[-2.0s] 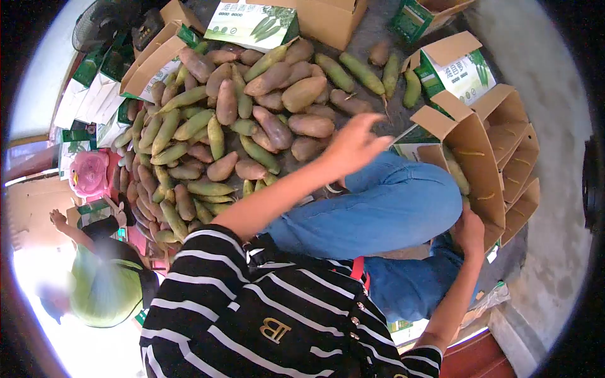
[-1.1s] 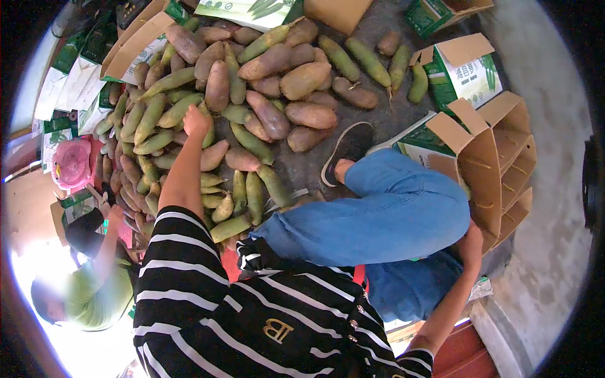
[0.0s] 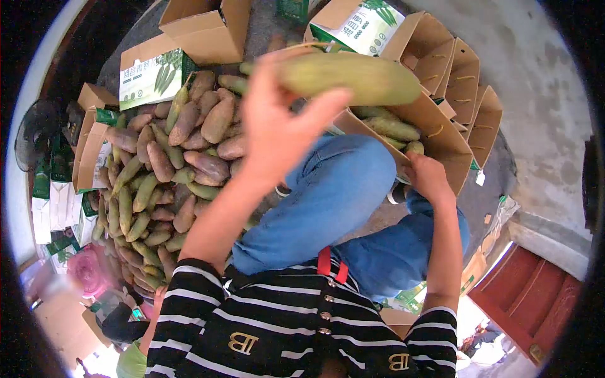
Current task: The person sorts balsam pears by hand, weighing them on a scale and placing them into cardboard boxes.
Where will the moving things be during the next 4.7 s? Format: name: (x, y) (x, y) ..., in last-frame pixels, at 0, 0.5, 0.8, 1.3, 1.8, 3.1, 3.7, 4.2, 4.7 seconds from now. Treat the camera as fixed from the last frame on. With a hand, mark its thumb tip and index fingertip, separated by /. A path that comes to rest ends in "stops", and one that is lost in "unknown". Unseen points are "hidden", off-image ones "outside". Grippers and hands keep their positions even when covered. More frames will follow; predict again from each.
open cardboard box with green print: (408, 132) (395, 121) (388, 120) (383, 123) (392, 122) (401, 129) (404, 132) (405, 133) (414, 137)
long green radish: (348, 79) (399, 117) stops
short green radish: (214, 256) (214, 256) (214, 256) (215, 256) (205, 170) (381, 123) stops
left hand: (346, 93)/(311, 53) (255, 132)/(245, 120) (202, 229)/(192, 205) (220, 256)/(210, 244) (193, 172)/(191, 164) (236, 208)/(227, 197) (234, 215)/(227, 203) (240, 200)/(235, 188) (321, 134)/(324, 99)
right hand: (408, 170)/(410, 159) (410, 169)/(412, 160) (413, 169)/(408, 156) (406, 168)/(401, 155) (410, 171)/(408, 156) (425, 151)/(431, 155) (410, 172)/(418, 166) stops

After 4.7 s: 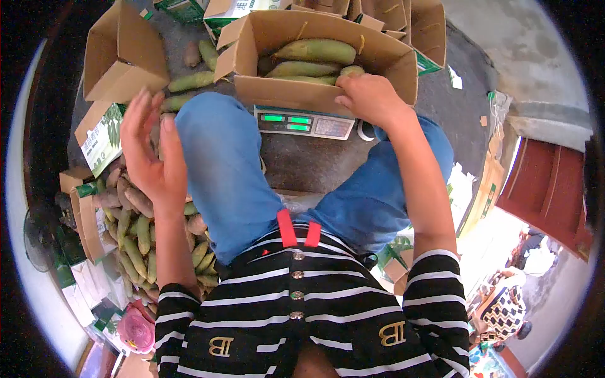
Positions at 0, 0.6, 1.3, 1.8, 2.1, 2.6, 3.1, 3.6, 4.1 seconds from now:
open cardboard box with green print: (321, 62) (336, 66) (349, 66) (350, 66) (344, 64) (327, 63) (320, 68) (323, 67) (332, 68)
left hand: (166, 120)/(145, 95) (303, 85)/(293, 65) (295, 93)/(294, 83) (296, 95)/(298, 78) (294, 99)/(297, 75) (294, 97)/(289, 81) (255, 29)/(230, 23) (247, 41)/(242, 35) (251, 38)/(238, 34)
right hand: (340, 99)/(346, 88) (336, 84)/(335, 68) (344, 97)/(343, 93) (341, 96)/(341, 91) (337, 98)/(340, 88) (415, 61)/(422, 56) (401, 87)/(402, 77) (399, 84)/(399, 72) (402, 81)/(407, 74)

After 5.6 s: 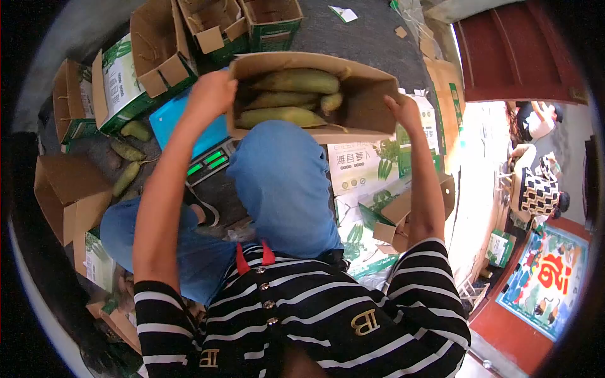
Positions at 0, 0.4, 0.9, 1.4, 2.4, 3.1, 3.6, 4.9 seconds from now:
open cardboard box with green print: (312, 97) (395, 151) (421, 164) (419, 175) (427, 168) stops
open cardboard box with green print: (274, 21) (274, 21) (274, 21) (274, 21) (267, 7) (335, 87) (323, 80) (159, 111)
left hand: (236, 82)/(227, 84) (332, 98)/(329, 106) (251, 119)/(251, 119) (195, 154)/(199, 151) (194, 150)/(196, 144) (189, 152)/(191, 144) (195, 173)/(191, 162) (192, 181)/(195, 177)
right hand: (385, 97)/(391, 102) (458, 143)/(462, 145) (356, 140)/(355, 134) (376, 171)/(378, 171) (273, 38)/(273, 35) (376, 121)/(384, 117) (334, 110)/(333, 101) (196, 129)/(194, 124)

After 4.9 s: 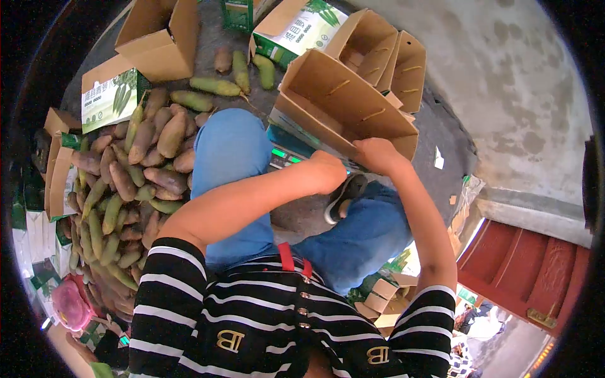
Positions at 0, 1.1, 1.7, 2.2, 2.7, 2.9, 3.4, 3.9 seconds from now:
open cardboard box with green print: (345, 109) (330, 118) (331, 113) (335, 112) (330, 119) (326, 115) (324, 121) (313, 126)
reddish-brown radish: hidden (169, 224) (168, 225) (218, 96) (300, 108) hidden hidden hidden
left hand: (329, 181)/(327, 179) (168, 221)/(160, 213) (177, 224)/(171, 213) (218, 119)/(191, 84) (331, 124)/(326, 113) (353, 132)/(346, 116) (204, 213)/(195, 199) (184, 250)/(177, 246)
right hand: (359, 155)/(356, 148) (361, 160)/(358, 149) (362, 161)/(360, 151) (361, 160)/(360, 153) (360, 163)/(354, 154) (361, 162)/(356, 154) (357, 161)/(354, 153) (347, 157)/(340, 148)

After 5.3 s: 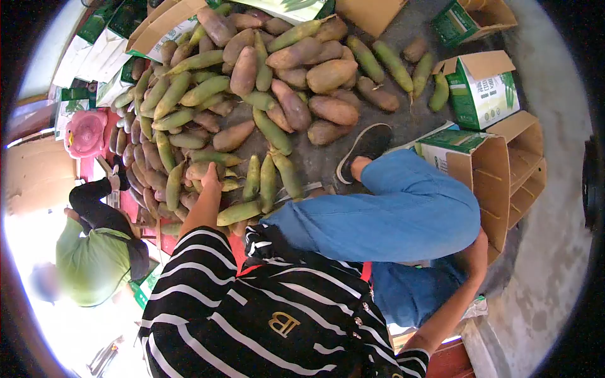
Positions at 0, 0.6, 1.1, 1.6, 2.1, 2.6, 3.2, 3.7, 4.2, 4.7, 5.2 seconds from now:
open cardboard box with green print: (473, 184) (476, 189) (478, 188) (474, 187) (473, 186) (477, 191) (478, 201) (473, 193) stops
brown-green radish: (203, 171) (440, 121) hidden hidden hidden hidden hidden hidden hidden hidden hidden
pinkish-brown radish: (244, 71) (244, 71) (244, 71) (250, 62) (241, 87) (245, 135) (517, 211) hidden hidden hidden hidden
plump green radish: (205, 91) (205, 91) (205, 91) (205, 91) (205, 91) (205, 91) (205, 91) (205, 91) (215, 87) (208, 101) (243, 130)
left hand: (212, 159)/(214, 169) (420, 143)/(409, 115) (489, 210)/(490, 192) (271, 57)/(262, 35) (250, 78)/(247, 60) (253, 135)/(248, 115) (513, 216)/(525, 190) (291, 102)/(290, 87) (206, 96)/(208, 76) (213, 102)/(215, 90) (246, 139)/(251, 119)

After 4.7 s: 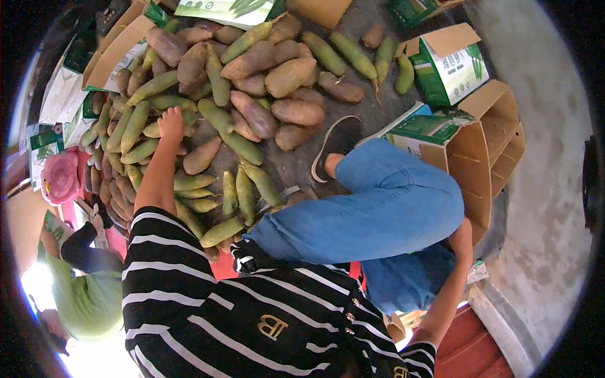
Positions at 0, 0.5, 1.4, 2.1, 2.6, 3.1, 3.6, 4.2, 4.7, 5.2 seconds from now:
open cardboard box with green print: (454, 170) (454, 173) (466, 183) (464, 177) (461, 172) (458, 170) (467, 188) (468, 200) (468, 195) (489, 215)
plump green radish: (170, 125) (211, 149) (392, 95) (437, 162) stops
long brown radish: (249, 60) (249, 60) (249, 60) (249, 60) (250, 59) (255, 68) (426, 112) (502, 222) stops
left hand: (176, 125)/(175, 112) (215, 158)/(216, 137) (452, 161)/(453, 111) (285, 88)/(273, 73) (245, 76)/(234, 60) (264, 79)/(248, 71) (406, 136)/(398, 102) (501, 212)/(505, 196) (455, 262)/(468, 249) (452, 255)/(458, 248)
right hand: (447, 220)/(447, 208) (448, 217)/(450, 205) (448, 217)/(450, 209) (447, 218)/(449, 209) (447, 216)/(449, 208) (447, 217)/(449, 209) (448, 215)/(447, 209) (448, 215)/(446, 210) (444, 214)/(446, 209) (479, 218)/(476, 212)

